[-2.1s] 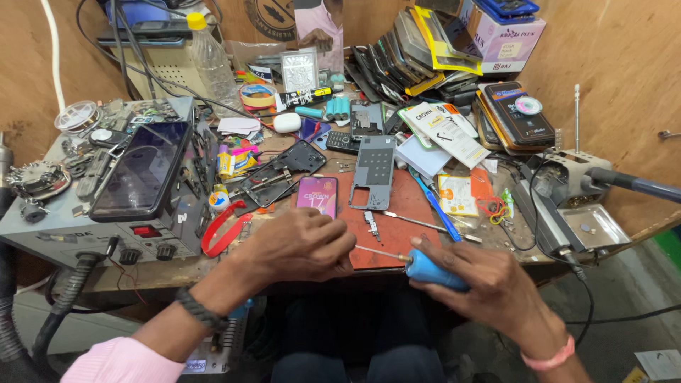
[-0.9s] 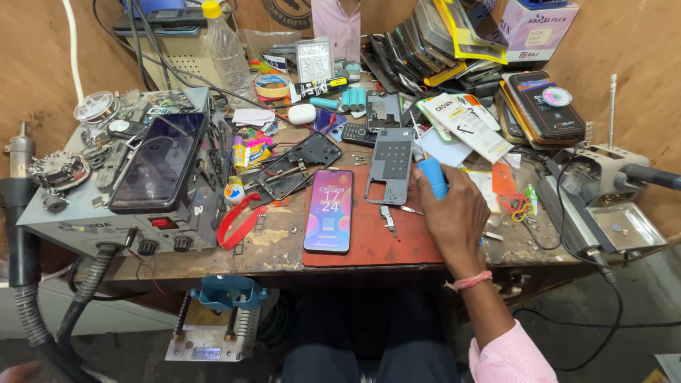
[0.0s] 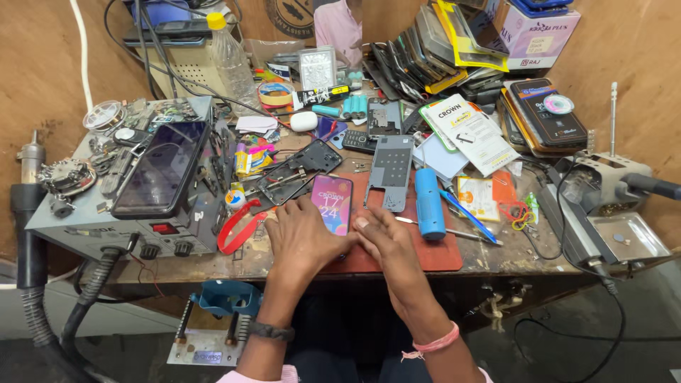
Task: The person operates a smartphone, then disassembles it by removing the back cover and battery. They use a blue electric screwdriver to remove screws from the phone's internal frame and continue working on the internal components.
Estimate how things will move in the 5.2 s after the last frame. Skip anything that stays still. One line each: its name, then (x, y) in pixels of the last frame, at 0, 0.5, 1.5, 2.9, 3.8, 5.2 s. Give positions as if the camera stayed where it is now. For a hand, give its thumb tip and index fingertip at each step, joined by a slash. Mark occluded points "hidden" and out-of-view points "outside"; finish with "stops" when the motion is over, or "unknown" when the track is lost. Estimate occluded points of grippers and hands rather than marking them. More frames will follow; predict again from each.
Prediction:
smartphone with open back: (331, 211) (335, 209) (364, 189) stops
left hand: (360, 233)/(305, 204) (331, 201)/(331, 196) (366, 231)/(356, 175) (352, 210)/(361, 181) (357, 222)/(359, 180) (363, 229)/(357, 180)
right hand: (363, 221)/(367, 205) (376, 209)/(366, 201) (403, 187)/(378, 175) (406, 187)/(372, 175) stops

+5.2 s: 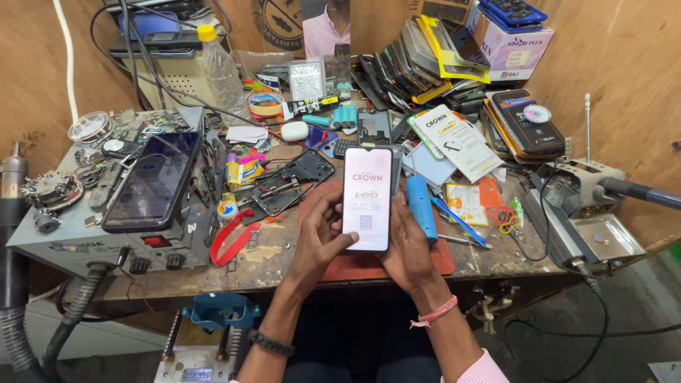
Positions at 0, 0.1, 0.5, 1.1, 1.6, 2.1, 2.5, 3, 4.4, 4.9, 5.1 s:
left hand: (360, 238)/(352, 190) (366, 245)/(352, 191) (384, 252)/(372, 198) (362, 249)/(353, 214) (373, 262)/(374, 244) (374, 267)/(373, 247) (372, 266)/(371, 244) (376, 242)/(356, 193) (348, 208)/(328, 167) (359, 236)/(352, 186) (359, 240)/(354, 185)
right hand: (402, 196)/(364, 187) (403, 196)/(366, 185) (403, 198)/(368, 188) (407, 195)/(369, 188) (407, 196)/(372, 186) (407, 196)/(374, 186) (407, 197)/(373, 189) (405, 196)/(379, 187) stops

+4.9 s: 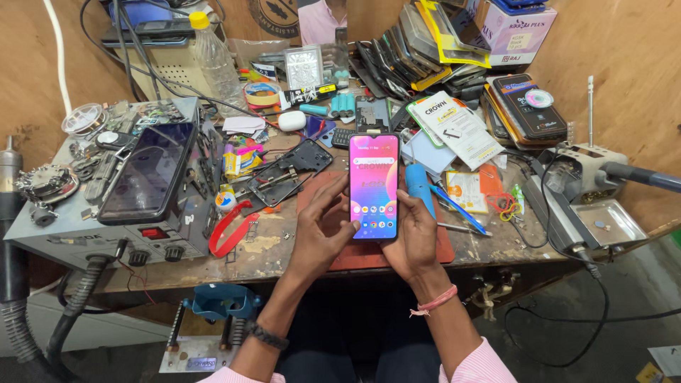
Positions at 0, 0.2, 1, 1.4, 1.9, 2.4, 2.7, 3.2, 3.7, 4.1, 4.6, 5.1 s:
left hand: (357, 226)/(350, 175) (357, 230)/(351, 174) (375, 230)/(346, 179) (358, 220)/(355, 203) (370, 239)/(369, 221) (384, 248)/(385, 230) (378, 250)/(375, 234) (370, 233)/(358, 202) (381, 251)/(379, 227) (381, 232)/(360, 186) (399, 236)/(384, 186) (378, 235)/(359, 201)
right hand: (401, 193)/(371, 174) (401, 194)/(373, 173) (401, 196)/(375, 174) (399, 198)/(376, 177) (401, 195)/(372, 175) (406, 194)/(372, 179) (405, 193)/(369, 175) (396, 197)/(375, 174) (408, 193)/(374, 177) (398, 195)/(375, 177) (402, 195)/(376, 179) (385, 198)/(372, 178)

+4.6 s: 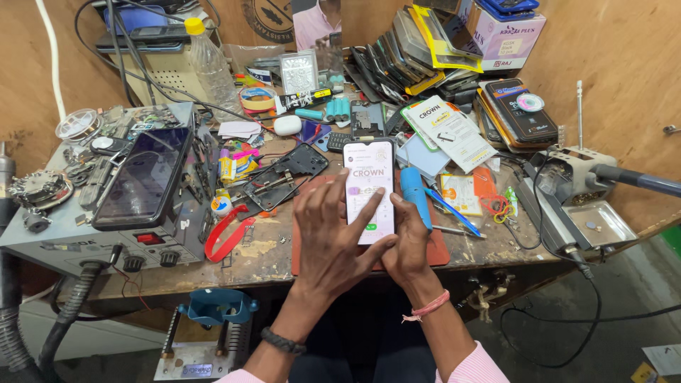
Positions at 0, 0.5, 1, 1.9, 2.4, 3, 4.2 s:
smartphone with open back: (369, 193) (373, 191) (375, 191) (375, 190) (375, 189) (367, 189) (334, 204)
left hand: (395, 237)/(379, 188) (374, 237)/(355, 203) (374, 239)/(357, 207) (377, 242)/(361, 205) (372, 255)/(373, 238) (340, 239)/(330, 216) (322, 183)/(302, 154)
right hand: (398, 196)/(372, 181) (381, 200)/(368, 180) (386, 201)/(369, 178) (401, 199)/(372, 176) (405, 190)/(366, 177) (396, 190)/(361, 183) (343, 205)/(340, 193)

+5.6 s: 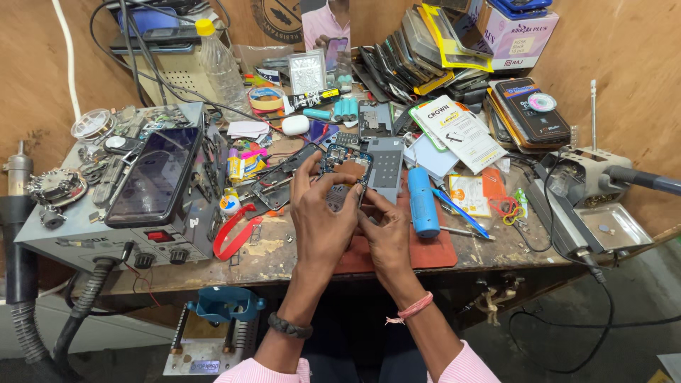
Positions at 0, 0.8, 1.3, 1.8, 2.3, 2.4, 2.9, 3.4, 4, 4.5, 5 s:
smartphone with open back: (343, 189) (344, 190) (347, 191) (345, 192) (347, 186) (346, 188) (332, 199) (339, 202) stops
blue electric screwdriver: (422, 201) (422, 201) (422, 201) (422, 201) (422, 201) (422, 201) (422, 201) (462, 203) outside (318, 120) (300, 127)
white and yellow phone battery: (338, 198) (340, 196) (341, 197) (340, 198) (343, 194) (342, 195) (329, 209) (336, 211) stops
left hand: (355, 191)/(349, 179) (357, 191)/(350, 181) (359, 190)/(352, 178) (358, 191)/(353, 179) (362, 188)/(355, 177) (363, 184)/(349, 171) (407, 179)/(408, 167) (446, 193)/(453, 184) (369, 39)/outside (309, 131)/(320, 111) (303, 133)/(311, 108)
right hand: (351, 208)/(354, 183) (352, 210)/(355, 184) (353, 210)/(356, 184) (354, 211)/(356, 185) (355, 206)/(356, 182) (355, 207)/(356, 184) (353, 211)/(369, 187) (345, 209)/(348, 198) stops

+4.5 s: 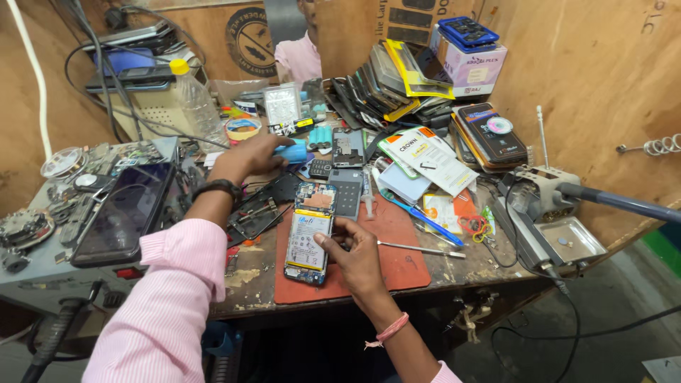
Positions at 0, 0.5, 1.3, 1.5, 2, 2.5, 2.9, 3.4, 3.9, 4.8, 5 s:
smartphone with open back: (310, 234) (312, 232) (287, 231) (287, 233) (296, 236) (296, 236) (328, 232) (333, 224) (336, 227) stops
blue electric screwdriver: (287, 154) (266, 165) stops
grey phone back cover: (347, 196) (347, 196) (347, 196) (339, 198) (354, 176) (344, 152) stops
white and yellow phone battery: (309, 240) (309, 240) (289, 238) (288, 240) (296, 244) (298, 244) (329, 240) (335, 234) (336, 237) (333, 243) (334, 243)
left hand: (283, 163)/(293, 143) (276, 166)/(283, 141) (283, 228)/(287, 222) (282, 230)/(287, 225) (292, 233)/(294, 231) (290, 240)/(296, 230) (321, 236)/(325, 221) (319, 230)/(299, 204) (313, 215)/(308, 215) (317, 221)/(306, 225) (317, 222)/(305, 224)
right hand: (317, 238)/(318, 225) (319, 236)/(320, 223) (333, 223)/(355, 207) (322, 225)/(357, 205) (365, 185)/(375, 169) (367, 162)/(383, 140) (351, 223)/(329, 221) (361, 214)/(329, 206) (367, 219)/(337, 205) (360, 218)/(322, 217) (363, 217)/(325, 215)

